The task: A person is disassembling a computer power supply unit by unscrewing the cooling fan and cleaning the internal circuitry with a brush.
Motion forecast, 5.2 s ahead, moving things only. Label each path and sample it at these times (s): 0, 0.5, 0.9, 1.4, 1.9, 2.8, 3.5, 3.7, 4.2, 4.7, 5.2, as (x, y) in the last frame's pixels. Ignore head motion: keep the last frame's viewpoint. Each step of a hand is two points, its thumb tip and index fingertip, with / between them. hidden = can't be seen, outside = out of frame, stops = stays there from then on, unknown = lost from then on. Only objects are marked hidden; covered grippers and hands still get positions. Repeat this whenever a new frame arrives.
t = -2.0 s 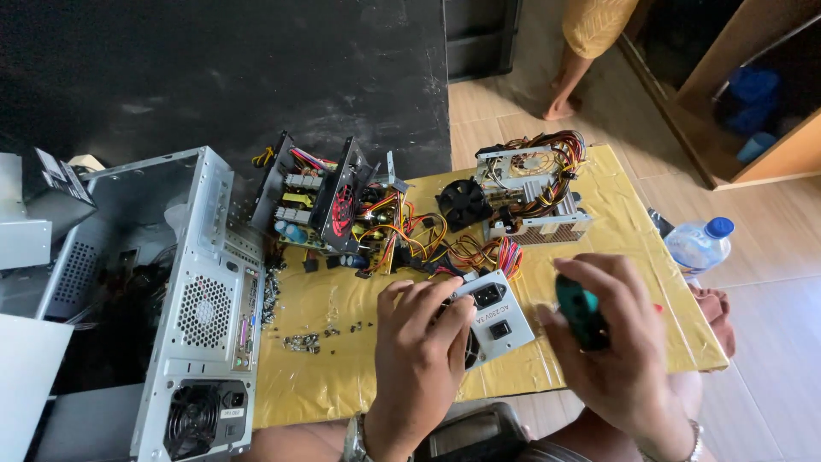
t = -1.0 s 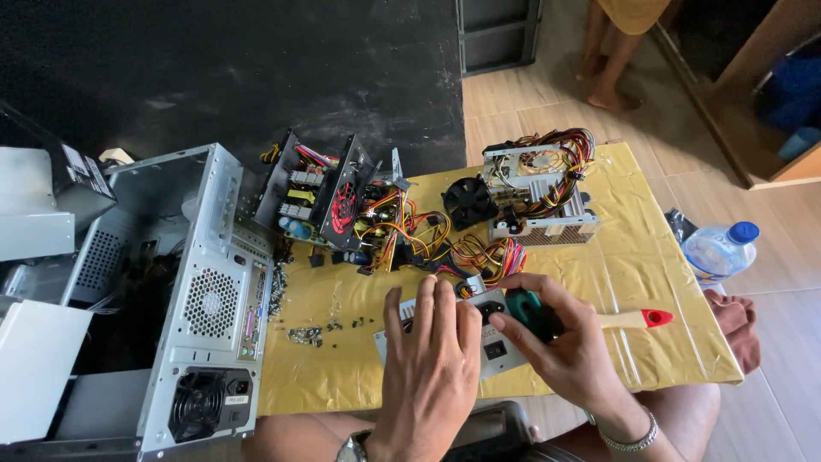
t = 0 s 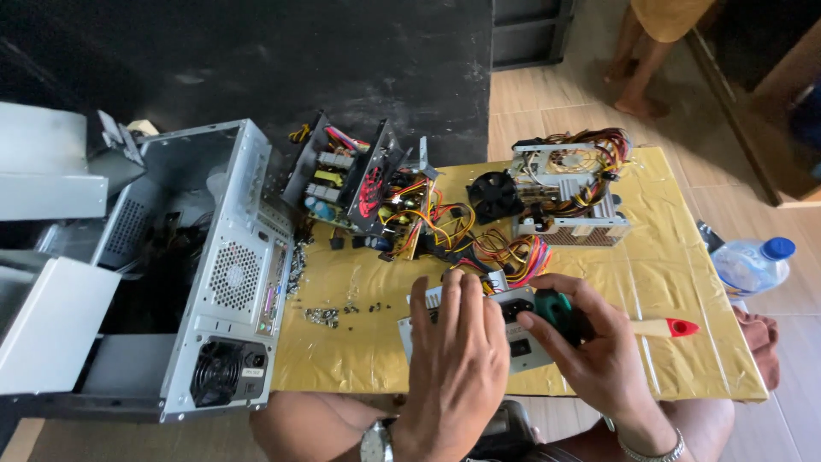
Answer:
green-handled screwdriver: (559, 316) (560, 310) (561, 310) (560, 310) (558, 311) (558, 314) (605, 298) (727, 373) (713, 331) (638, 295) (758, 357)
grey power supply unit with fan grille: (508, 331) (469, 332) (468, 334) (468, 334) (467, 334) (478, 340) (485, 319) (490, 310) (490, 317) (488, 333) (479, 306)
left hand: (495, 321)/(486, 305) (490, 328)/(486, 315) (487, 327)/(483, 308) (486, 321)/(477, 312) (491, 329)/(476, 305) (329, 320)/(330, 326) (516, 359)/(499, 299) (520, 352)/(495, 279) (523, 361)/(487, 283) (489, 385)/(471, 283) (499, 346)/(445, 284)
right hand: (523, 327)/(533, 289) (534, 326)/(544, 285) (536, 328)/(546, 287) (534, 326)/(544, 288) (533, 329)/(543, 290) (533, 327)/(544, 288) (596, 311)/(602, 263) (784, 378)/(774, 326) (781, 335)/(772, 327) (667, 300)/(707, 279) (813, 353)/(798, 351)

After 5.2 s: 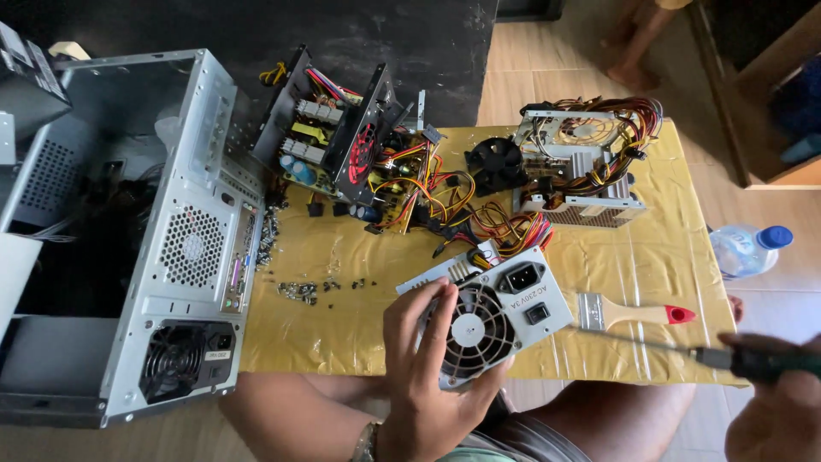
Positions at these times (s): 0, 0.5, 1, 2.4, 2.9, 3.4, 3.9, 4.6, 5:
green-handled screwdriver: (731, 361) (684, 400) (676, 416) (633, 358) (617, 318) (531, 345) (556, 337) (620, 308) (603, 299)
grey power supply unit with fan grille: (490, 312) (483, 307) (475, 306) (487, 289) (484, 285) (485, 289) (481, 284) stops
left hand: (506, 356)/(455, 286) (503, 354)/(452, 290) (500, 349)/(451, 289) (513, 339)/(476, 273) (512, 334)/(473, 270) stops
right hand: (787, 364)/(768, 358) (740, 381)/(649, 367) (699, 405)/(711, 383) (746, 434)/(765, 348) (702, 352)/(775, 245) (649, 409)/(655, 399) (735, 382)/(707, 336) (714, 331)/(780, 246) (706, 322)/(726, 234)

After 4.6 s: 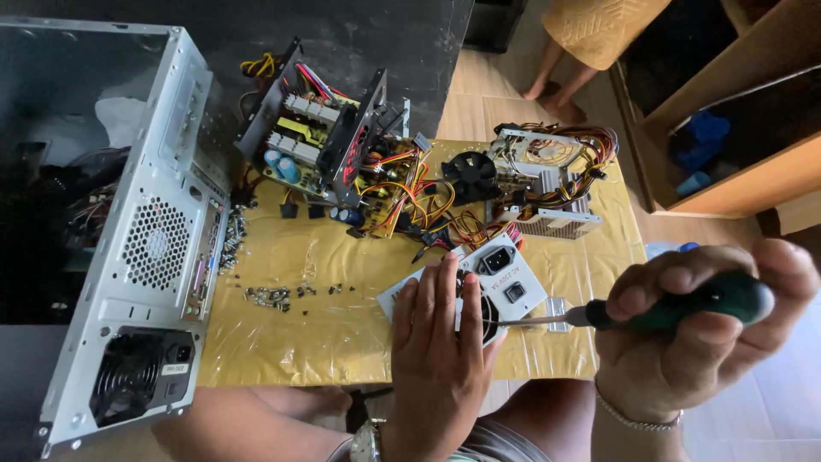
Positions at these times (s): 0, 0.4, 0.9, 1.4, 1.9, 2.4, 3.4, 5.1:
green-handled screwdriver: (629, 314) (622, 305) (624, 332) (619, 321) (623, 326) (679, 367) (525, 371) hidden
grey power supply unit with fan grille: (478, 290) (479, 290) (479, 291) (480, 292) (483, 296) (490, 300) (456, 325) (482, 355)
left hand: (500, 335)/(472, 275) (498, 339)/(472, 276) (496, 339)/(472, 280) (500, 338)/(477, 279) (514, 335)/(503, 319) (512, 342)/(504, 332) (321, 333)/(301, 303) (469, 388)/(443, 336)
right hand: (722, 333)/(768, 259) (722, 325)/(737, 246) (758, 394)/(732, 318) (747, 352)/(717, 292) (696, 368)/(737, 303) (662, 377)/(725, 342) (490, 363)/(509, 338) unknown

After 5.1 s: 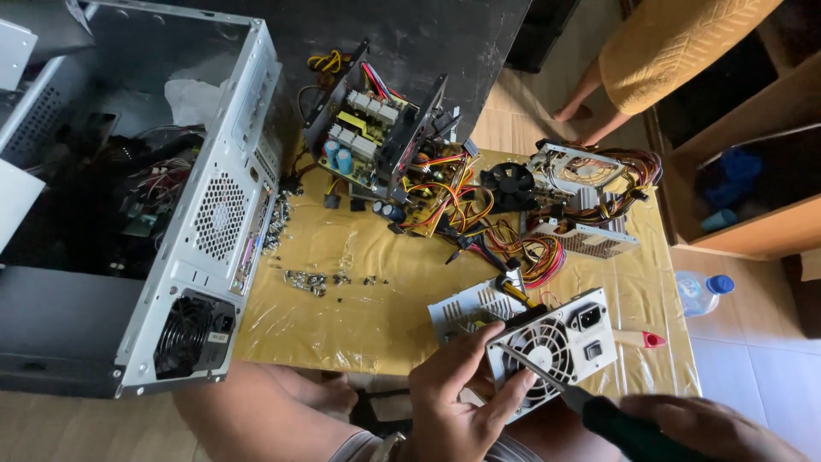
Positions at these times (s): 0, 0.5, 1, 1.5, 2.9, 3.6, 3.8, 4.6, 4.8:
green-handled screwdriver: hidden (585, 370) (593, 325) (593, 318) (594, 305) (725, 341) (610, 368) (548, 365) (556, 366)
grey power supply unit with fan grille: (539, 344) (521, 337) (526, 340) (526, 333) (528, 331) (538, 331) (534, 342) (518, 338) (524, 336)
left hand: (524, 374)/(501, 324) (505, 363)/(477, 313) (506, 360)/(477, 310) (507, 356)/(478, 307) (490, 331)/(475, 304) (484, 316)/(485, 310) (487, 318)/(485, 316) (370, 282)/(370, 265) (432, 312)/(436, 293)

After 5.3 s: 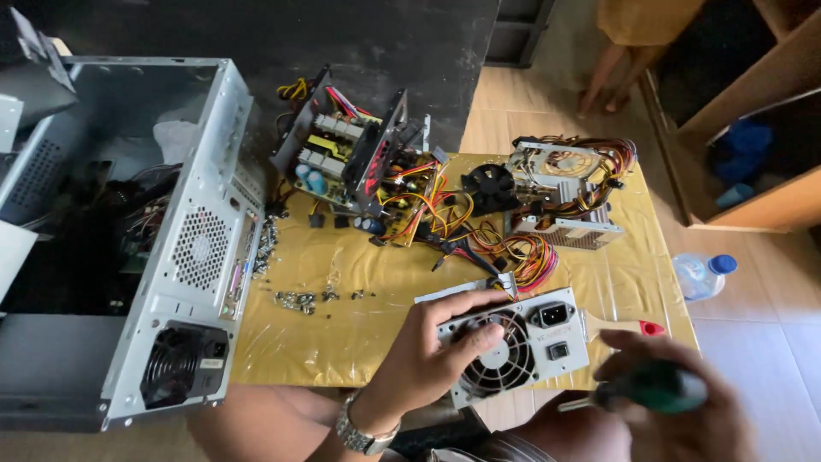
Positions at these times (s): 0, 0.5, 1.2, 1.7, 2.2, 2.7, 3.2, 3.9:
green-handled screwdriver: (641, 390) (667, 358) (631, 364) (636, 315) (625, 314) (629, 289) (624, 277) (635, 278)
left hand: (498, 333)/(506, 296) (503, 332)/(509, 307) (499, 328)/(506, 304) (493, 318)/(499, 300) (494, 315)/(498, 297) (497, 311)/(506, 285) (500, 301)/(509, 276) (516, 296)/(515, 280)
right hand: (619, 399)/(635, 339) (705, 379)/(701, 318) (726, 386)/(683, 341) (678, 335)/(781, 277) (666, 339)/(756, 279) (666, 305)/(726, 242) (650, 300)/(715, 246) (637, 308)/(714, 228)

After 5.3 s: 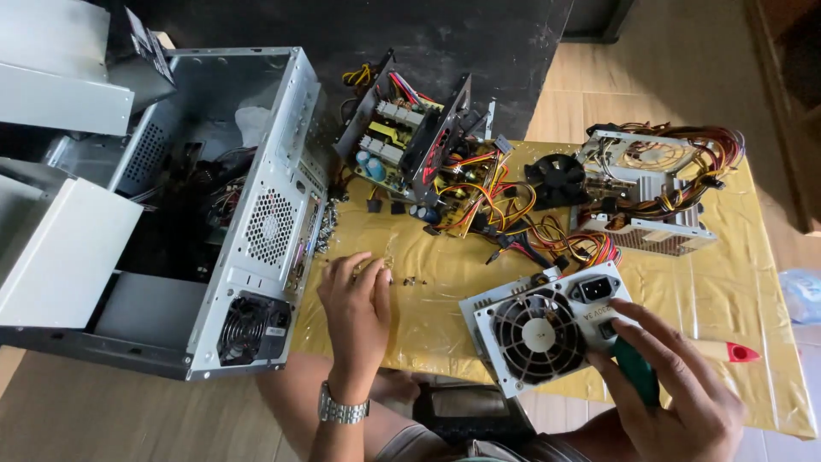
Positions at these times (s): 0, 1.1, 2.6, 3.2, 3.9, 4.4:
green-handled screwdriver: (634, 366) (737, 438) (726, 425) (734, 424) (676, 376) (656, 384)
grey power supply unit with fan grille: (546, 326) (586, 324) (593, 313) (593, 313) (578, 320) (568, 312)
left hand: (392, 277)/(388, 266) (569, 395)/(522, 299) (575, 390)/(527, 291) (571, 383)/(524, 289) (564, 373)/(511, 281) (545, 366)/(502, 309)
right hand: (596, 357)/(621, 328) (812, 457)/outside outside outside (717, 427)/(784, 362) (679, 441)/(730, 394)

